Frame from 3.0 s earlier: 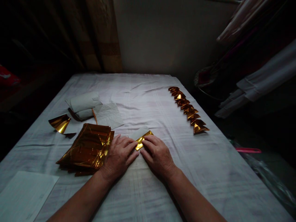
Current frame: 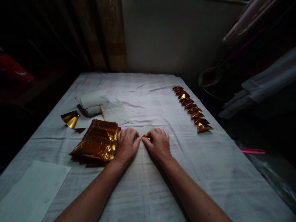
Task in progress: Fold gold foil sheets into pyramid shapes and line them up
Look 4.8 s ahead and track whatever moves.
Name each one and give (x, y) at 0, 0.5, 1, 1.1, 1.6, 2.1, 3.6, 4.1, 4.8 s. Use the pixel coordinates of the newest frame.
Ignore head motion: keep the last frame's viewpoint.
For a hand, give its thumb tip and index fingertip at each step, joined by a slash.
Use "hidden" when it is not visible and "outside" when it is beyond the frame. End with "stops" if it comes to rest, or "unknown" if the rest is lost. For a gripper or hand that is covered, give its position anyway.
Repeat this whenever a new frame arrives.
left hand: (139, 138)/(138, 139) (140, 141)/(144, 139) (146, 146)/(149, 140) (147, 147)/(149, 140) (144, 144)/(146, 140) (143, 142)/(142, 140) (144, 143)/(145, 138) (145, 142)/(148, 138) (145, 147)/(149, 142)
right hand: (144, 137)/(147, 138) (148, 139)/(147, 136) (160, 137)/(155, 130) (162, 138)/(155, 130) (158, 139)/(154, 132) (157, 138)/(153, 131) (156, 139)/(150, 128) (151, 137)/(149, 136) (151, 139)/(152, 140)

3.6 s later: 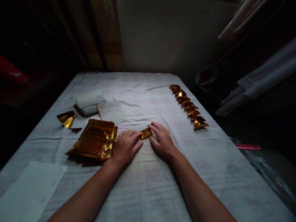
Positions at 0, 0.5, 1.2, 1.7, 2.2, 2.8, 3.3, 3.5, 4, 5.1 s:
folded gold foil sheet with white backing: (145, 133) (144, 132) (141, 134) (141, 134) (142, 135) (141, 135) stops
left hand: (141, 141)/(142, 136) (141, 140)/(144, 137) (142, 145)/(145, 140) (143, 146)/(146, 142) (141, 147)/(145, 144) (141, 146)/(145, 143) (136, 141)/(141, 138) (135, 140)/(139, 134) (134, 139)/(138, 132) (136, 140)/(139, 135)
right hand: (153, 137)/(147, 126) (148, 136)/(145, 135) (148, 137)/(148, 138) (147, 135)/(149, 137) (149, 133)/(149, 135) (146, 133)/(149, 135) (147, 140)/(144, 140) (150, 138)/(145, 138) (145, 137)/(145, 139) (141, 140)/(143, 137)

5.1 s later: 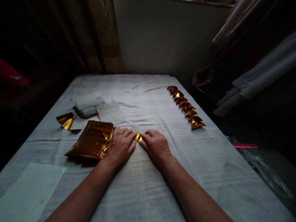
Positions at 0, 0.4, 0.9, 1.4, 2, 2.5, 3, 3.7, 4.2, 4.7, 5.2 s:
left hand: (134, 140)/(137, 135) (134, 140)/(136, 134) (137, 140)/(135, 142) (135, 138)/(134, 138) (134, 139)/(134, 138) (135, 139)/(136, 138) (135, 140)/(138, 137) (142, 161)/(139, 140) (139, 159)/(140, 140) (136, 143)/(138, 137) (135, 140)/(136, 141)
right hand: (140, 140)/(142, 137) (140, 139)/(141, 137) (145, 139)/(144, 140) (148, 136)/(147, 138) (147, 136)/(147, 138) (140, 137)/(144, 139) (147, 135)/(150, 139) (148, 136)/(149, 138) (152, 136)/(148, 137) (148, 140)/(147, 137) (148, 141)/(147, 142)

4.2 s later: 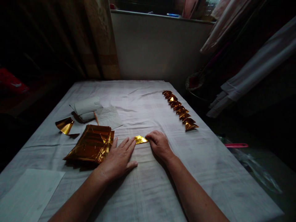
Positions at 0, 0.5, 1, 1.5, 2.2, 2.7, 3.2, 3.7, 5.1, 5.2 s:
left hand: (136, 162)/(137, 143) (133, 145)/(135, 140) (132, 143)/(133, 143) (137, 150)/(136, 143) (132, 144)/(135, 141) (133, 145)/(136, 146) (137, 146)/(136, 147) (138, 146)/(137, 148) (132, 147)/(137, 147) (130, 148)/(137, 147)
right hand: (148, 138)/(145, 139) (145, 142)/(144, 140) (145, 144)/(144, 145) (138, 148)/(138, 149) (146, 144)/(139, 138) (144, 145)/(139, 143) (142, 143)/(140, 142) (140, 142)/(140, 142) (149, 137)/(142, 130) (148, 137)/(141, 131)

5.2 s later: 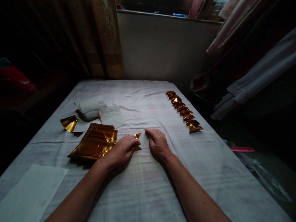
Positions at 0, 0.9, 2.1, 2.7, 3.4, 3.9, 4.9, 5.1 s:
folded gold foil sheet with white backing: (140, 141) (140, 140) (139, 138) (139, 140) (133, 141) stops
left hand: (134, 148)/(140, 147) (133, 146)/(142, 141) (138, 147)/(140, 143) (136, 146)/(140, 139) (122, 144)/(124, 147) (128, 148)/(129, 148) (128, 141)/(128, 142) (128, 142)/(127, 143)
right hand: (151, 137)/(144, 131) (152, 145)/(143, 138) (141, 142)/(141, 143) (143, 141)/(142, 142) (140, 144)/(138, 145) (138, 150)/(136, 145) (141, 143)/(139, 144) (140, 143)/(139, 143)

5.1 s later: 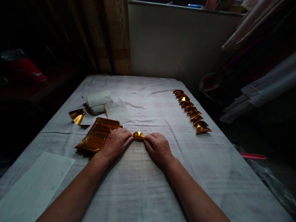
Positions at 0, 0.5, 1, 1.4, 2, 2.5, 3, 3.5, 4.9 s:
folded gold foil sheet with white backing: (139, 136) (138, 136) (139, 136) (139, 135) (138, 136) (138, 135) (139, 135) (143, 122) (142, 122)
left hand: (132, 138)/(131, 139) (132, 136)/(130, 137) (134, 137)/(134, 137) (135, 137)/(133, 137) (135, 138)/(134, 137) (133, 139)/(134, 138) (134, 135)/(133, 136) (137, 122)/(136, 126) (135, 120)/(135, 125)
right hand: (145, 140)/(143, 140) (145, 137)/(145, 136) (143, 137)/(145, 139) (142, 137)/(145, 138) (140, 137)/(145, 137) (144, 140)/(142, 137) (145, 136)/(143, 135) (150, 121)/(146, 124) (148, 120)/(146, 122)

